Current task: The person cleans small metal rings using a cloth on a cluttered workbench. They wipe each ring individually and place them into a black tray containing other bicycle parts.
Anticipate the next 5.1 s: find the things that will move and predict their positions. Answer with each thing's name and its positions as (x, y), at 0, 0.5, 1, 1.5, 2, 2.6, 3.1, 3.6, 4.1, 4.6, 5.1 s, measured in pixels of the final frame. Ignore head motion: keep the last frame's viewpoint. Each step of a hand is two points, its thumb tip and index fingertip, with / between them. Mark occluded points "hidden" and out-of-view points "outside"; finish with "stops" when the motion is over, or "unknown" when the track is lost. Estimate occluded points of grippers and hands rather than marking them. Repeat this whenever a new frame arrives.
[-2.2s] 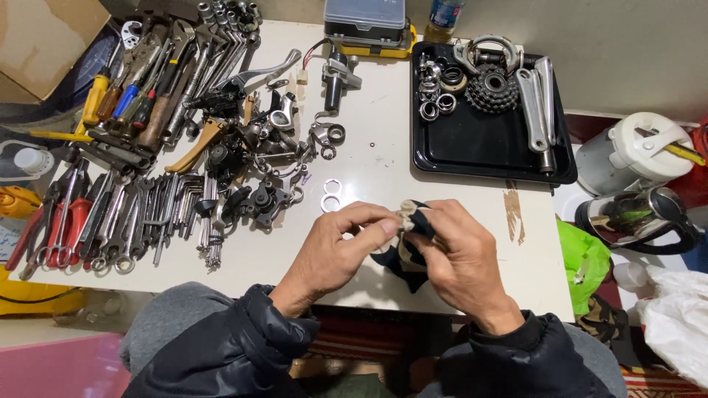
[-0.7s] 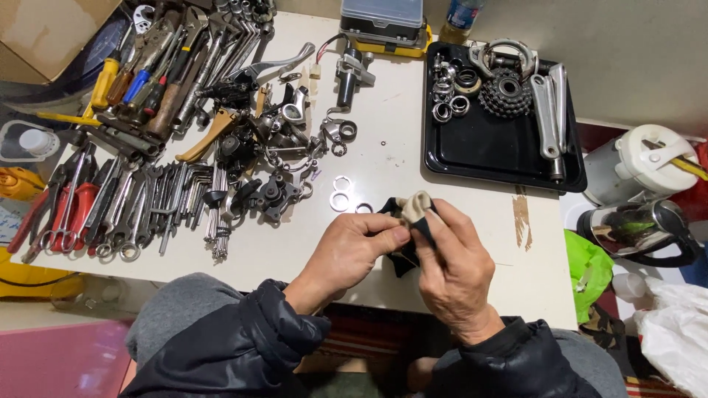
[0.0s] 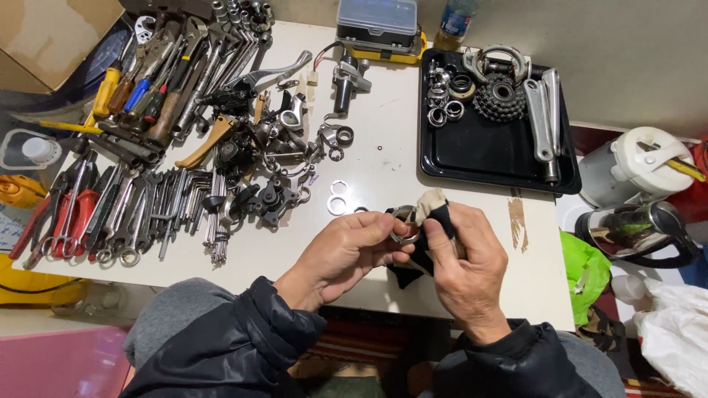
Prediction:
black and cream striped cloth: (420, 234) (407, 237) (417, 270) (398, 267) (404, 254) (413, 233) (413, 249) (416, 255) (404, 258) (421, 255) (413, 258)
wide silver lock ring: (405, 226) (400, 211) (405, 231) (403, 220) (396, 226) (397, 229) (396, 229) (401, 223) (400, 218) (398, 217) (402, 223)
left hand: (391, 215)/(405, 232) (390, 217)/(400, 209) (403, 247)/(420, 215) (399, 228)/(411, 208) (390, 214)/(412, 224) (399, 215)/(413, 249) (393, 208)/(411, 237) (393, 209)/(411, 208) (393, 213)/(407, 202) (393, 212)/(405, 195) (394, 207)/(407, 226)
right hand: (430, 217)/(431, 205) (415, 237)/(410, 217) (413, 239)/(401, 237) (423, 240)/(397, 228) (414, 236)/(409, 222) (416, 230)/(410, 224) (418, 228)/(415, 216) (434, 228)/(430, 218) (407, 239)/(405, 236) (445, 210)/(443, 198) (416, 226)/(415, 219)

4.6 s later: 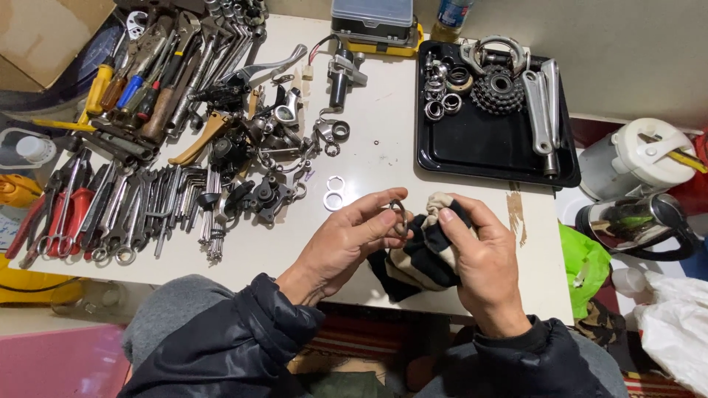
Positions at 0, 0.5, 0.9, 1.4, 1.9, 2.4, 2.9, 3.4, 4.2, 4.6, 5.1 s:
black and cream striped cloth: (421, 254) (413, 258) (422, 251) (415, 235) (410, 239) (406, 241) (415, 242) (421, 252) (414, 256) (417, 251) (422, 253)
wide silver lock ring: (397, 216) (402, 222) (408, 222) (402, 228) (403, 228) (404, 228) (404, 227) (408, 235) (404, 221) (403, 227) (405, 217)
left hand: (392, 211)/(405, 194) (394, 206)/(407, 225) (397, 215)/(413, 239) (400, 215)/(424, 216) (396, 214)/(421, 216) (398, 214)/(416, 225) (400, 217)/(419, 231) (405, 227)/(423, 227) (394, 212)/(410, 199) (397, 216)/(414, 207) (399, 217)/(410, 197)
right hand: (446, 209)/(443, 196) (416, 225)/(415, 218) (423, 221)/(421, 216) (424, 225)/(420, 215) (409, 230)/(407, 221) (408, 234)/(403, 223) (415, 218)/(419, 215) (420, 219)/(422, 214) (423, 226)/(424, 221) (422, 217)/(419, 216) (429, 229)/(428, 213)

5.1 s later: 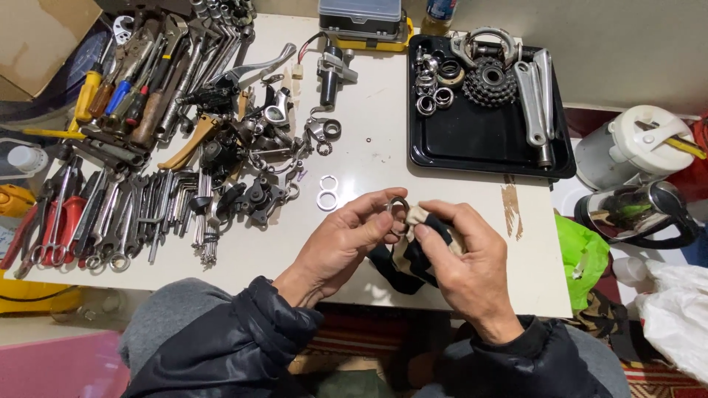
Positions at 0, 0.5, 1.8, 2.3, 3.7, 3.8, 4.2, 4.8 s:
black and cream striped cloth: (414, 250) (400, 259) (390, 272) (394, 269) (402, 252) (400, 245) (405, 264) (515, 190)
wide silver lock ring: (397, 213) (392, 211) (393, 221) (394, 218) (383, 220) (385, 219) (390, 214) (383, 223)
left hand: (390, 214)/(401, 193) (397, 221)/(395, 187) (393, 228)/(398, 202) (397, 230)/(398, 204) (377, 193)/(393, 222) (384, 196)/(393, 225) (396, 219)/(392, 200) (380, 220)/(385, 209)
right hand: (420, 225)/(419, 209) (401, 236)/(394, 236) (401, 243)/(399, 248) (397, 244)/(389, 235) (412, 231)/(399, 223) (408, 231)/(389, 229) (404, 238)/(393, 230) (540, 163)/(550, 153)

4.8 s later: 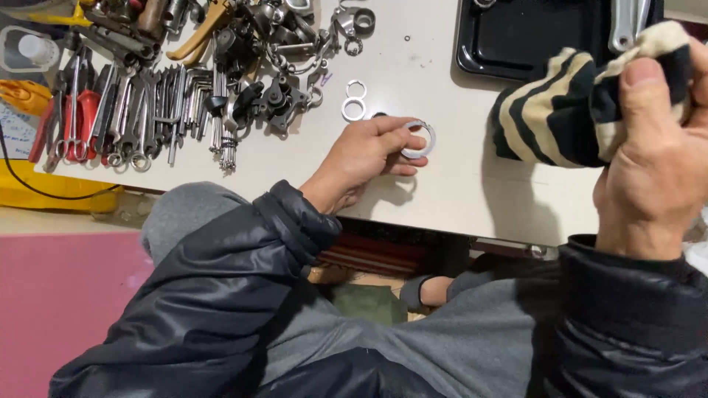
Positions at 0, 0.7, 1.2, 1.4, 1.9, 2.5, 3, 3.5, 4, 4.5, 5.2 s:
black and cream striped cloth: (586, 105) (500, 145) (481, 156) (484, 159) (479, 144) stops
wide silver lock ring: (416, 138) (426, 120) (463, 60) (488, 29) outside outside outside stops
dark metal spacer ring: (379, 116) (379, 116) (379, 116) (379, 116) (379, 116) (379, 116) (379, 116) (379, 116) (375, 127) (345, 116) (351, 117)
left hand: (413, 134)/(420, 124) (423, 107)/(426, 102) (464, 45)/(465, 37) (493, 15)/(492, 14) outside outside outside (345, 111)/(343, 89) (377, 138)/(365, 124) (349, 127)/(332, 115) (359, 126)/(341, 113)
right hand: (642, 60)/(661, 45) (478, 207)/(480, 150) (465, 215)/(461, 164) (476, 215)/(465, 156) (498, 205)/(462, 152) (474, 212)/(457, 156) (475, 198)/(465, 136) (460, 198)/(455, 142) (456, 199)/(451, 147) (463, 190)/(452, 149) (460, 193)/(453, 150)

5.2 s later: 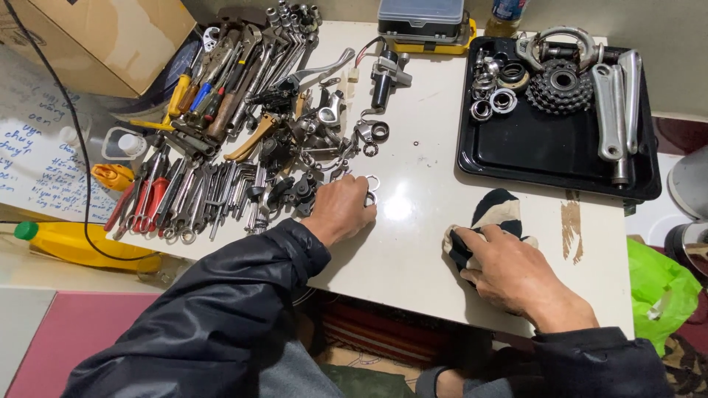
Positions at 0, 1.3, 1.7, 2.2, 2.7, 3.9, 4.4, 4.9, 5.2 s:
black and cream striped cloth: (488, 224) (488, 224) (488, 224) (487, 228) (465, 237) (469, 253) (475, 253) (471, 244) (470, 243)
dark metal spacer ring: (368, 199) (387, 156) stops
flat silver washer ring: (370, 191) (370, 191) (370, 191) (377, 202) (412, 222) hidden hidden hidden hidden
left hand: (375, 207)/(360, 195) (384, 165)/(378, 154) (373, 191)/(363, 184) (378, 209)/(379, 203) (419, 215)/(418, 218) (437, 222)/(441, 228) (441, 224)/(439, 230) (432, 211)/(431, 217) (428, 222)/(425, 229)
right hand: (466, 272)/(459, 232) (465, 273)/(456, 229) (452, 263)/(466, 226) (472, 249)/(472, 245) (469, 211)/(458, 211) (459, 228)/(464, 224) (455, 221)/(461, 223) (452, 219)/(453, 212) (450, 222)/(454, 223)

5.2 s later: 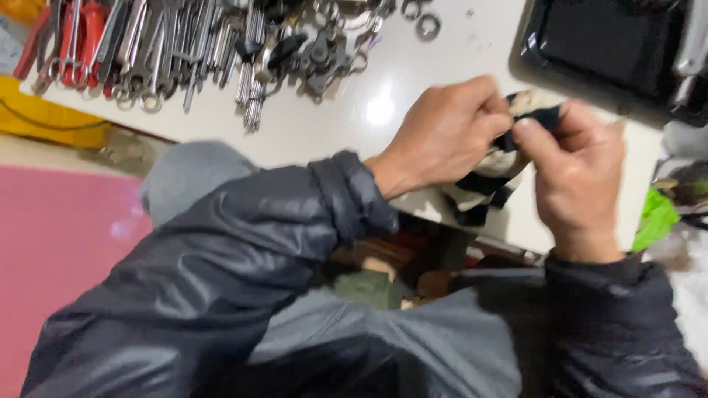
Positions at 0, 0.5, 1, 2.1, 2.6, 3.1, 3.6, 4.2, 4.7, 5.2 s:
black and cream striped cloth: (504, 153) (491, 163) (495, 165) (490, 168) (490, 168) (488, 171) (491, 169) (490, 167) (490, 171) (502, 162)
left hand: (503, 117)/(492, 126) (498, 113)/(498, 117) (500, 104)/(500, 110) (502, 115)/(512, 109) (503, 119)/(503, 115) (498, 125)/(501, 124) (495, 120)/(493, 121) (495, 112)/(492, 113) (506, 125)/(507, 120) (499, 130)/(503, 130)
right hand: (519, 122)/(524, 124) (516, 130)/(529, 116) (518, 114)/(512, 122) (509, 138)/(509, 140) (522, 132)/(521, 130) (510, 137)/(506, 141) (516, 124)/(511, 131) (520, 120)/(515, 129) (524, 140)/(519, 146) (523, 138)/(559, 105)

